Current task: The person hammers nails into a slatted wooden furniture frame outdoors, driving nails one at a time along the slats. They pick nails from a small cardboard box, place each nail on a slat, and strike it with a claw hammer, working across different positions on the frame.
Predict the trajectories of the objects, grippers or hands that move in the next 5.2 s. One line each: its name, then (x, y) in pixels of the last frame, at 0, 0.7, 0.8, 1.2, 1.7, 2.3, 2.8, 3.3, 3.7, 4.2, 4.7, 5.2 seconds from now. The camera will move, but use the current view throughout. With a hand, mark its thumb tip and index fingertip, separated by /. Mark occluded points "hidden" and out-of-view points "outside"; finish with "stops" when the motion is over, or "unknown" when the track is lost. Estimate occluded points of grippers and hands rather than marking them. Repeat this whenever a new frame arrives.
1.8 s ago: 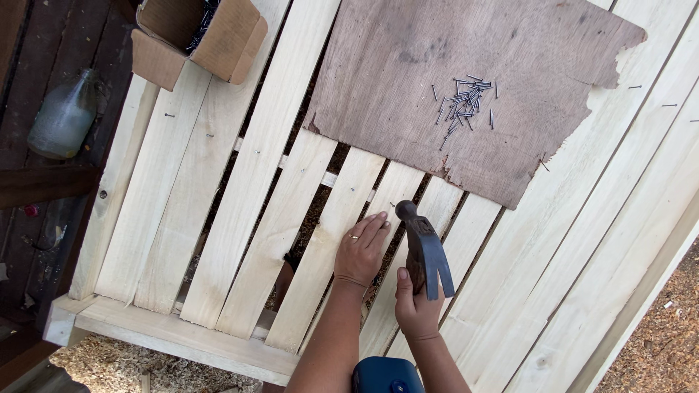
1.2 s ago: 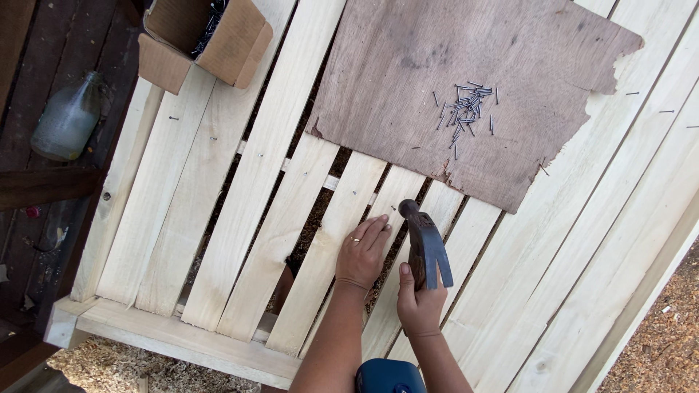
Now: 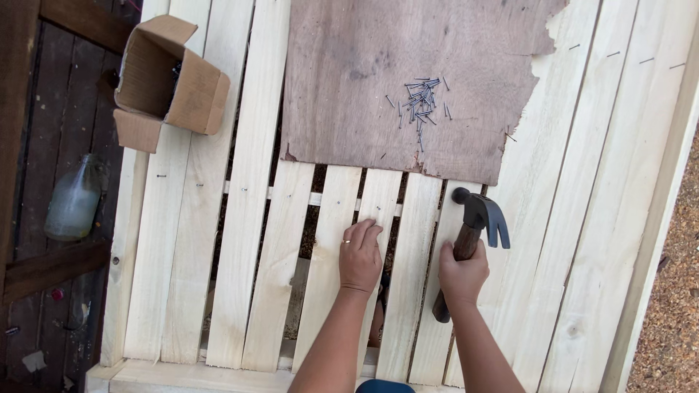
claw hammer: (473, 227) (444, 230) (441, 230) (440, 228) (443, 225) (443, 224) (454, 223) (441, 238) (447, 229) (450, 230) (463, 235) (480, 242)
small steel nail: (421, 144) (391, 177) (385, 183) (369, 201) (400, 211) (409, 212) (415, 214) stops
left hand: (374, 236)/(379, 225) (394, 149)/(404, 147) (393, 144)/(400, 140) (357, 200)/(356, 198) (386, 211)/(383, 209) (391, 210)/(389, 207) (397, 214)/(397, 209) (400, 215)/(401, 210) (404, 213)/(404, 211) (397, 230)/(380, 211) (395, 240)/(372, 217) (398, 240)/(375, 218)
right hand: (446, 239)/(454, 245) (425, 252)/(443, 238) (424, 251)/(440, 238) (422, 249)/(437, 237) (423, 246)/(434, 239) (423, 246)/(436, 232) (430, 247)/(441, 238) (436, 271)/(441, 255) (443, 264)/(450, 246) (446, 260)/(449, 241) (457, 268)/(461, 258) (453, 266)/(455, 257)

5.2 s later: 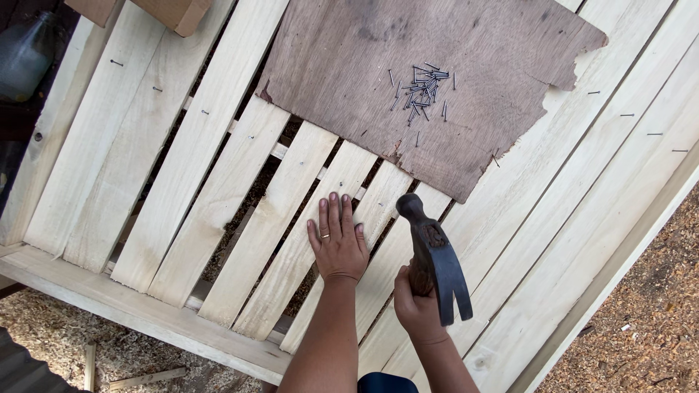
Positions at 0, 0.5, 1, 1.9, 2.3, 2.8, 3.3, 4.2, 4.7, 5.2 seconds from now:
claw hammer: (433, 255) (410, 245) (423, 236) (422, 229) (411, 230) (413, 222) (414, 217) (413, 221) (413, 224) (423, 259)
small steel nail: (417, 139) (417, 139) (417, 139) (410, 144) (406, 146) (390, 225) (401, 218) (399, 219) (398, 219) (405, 219)
left hand: (359, 226)/(345, 197) (359, 226)/(345, 197) (360, 225)/(346, 196) (387, 144)/(397, 137) (373, 145)/(380, 138) (375, 222)/(374, 219) (386, 208)/(384, 205) (387, 213)/(385, 209) (386, 214)/(383, 211) (389, 214)/(388, 213)
right hand: (399, 268)/(404, 260) (391, 263)/(395, 252) (405, 266)/(410, 260) (406, 254)/(415, 243) (396, 255)/(404, 244) (399, 248)/(406, 242) (399, 244)/(408, 235) (398, 248)/(405, 235) (397, 250)/(404, 240) (409, 291)/(416, 271)

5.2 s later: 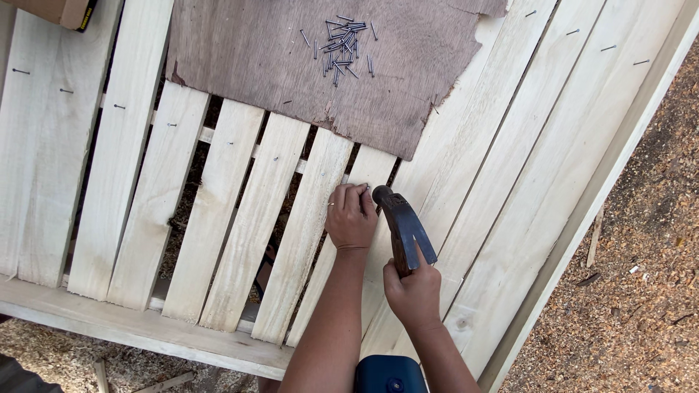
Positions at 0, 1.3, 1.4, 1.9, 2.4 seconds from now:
claw hammer: (403, 229) (415, 220) (419, 222) (408, 224) (404, 221)
left hand: (365, 190)/(363, 189) (346, 218)/(349, 197) (347, 219)/(350, 198) (356, 208)/(349, 195) (357, 209)/(353, 194)
right hand: (393, 264)/(398, 242) (401, 248)/(412, 230) (404, 251)/(415, 233) (396, 250)/(405, 240) (393, 250)/(401, 236)

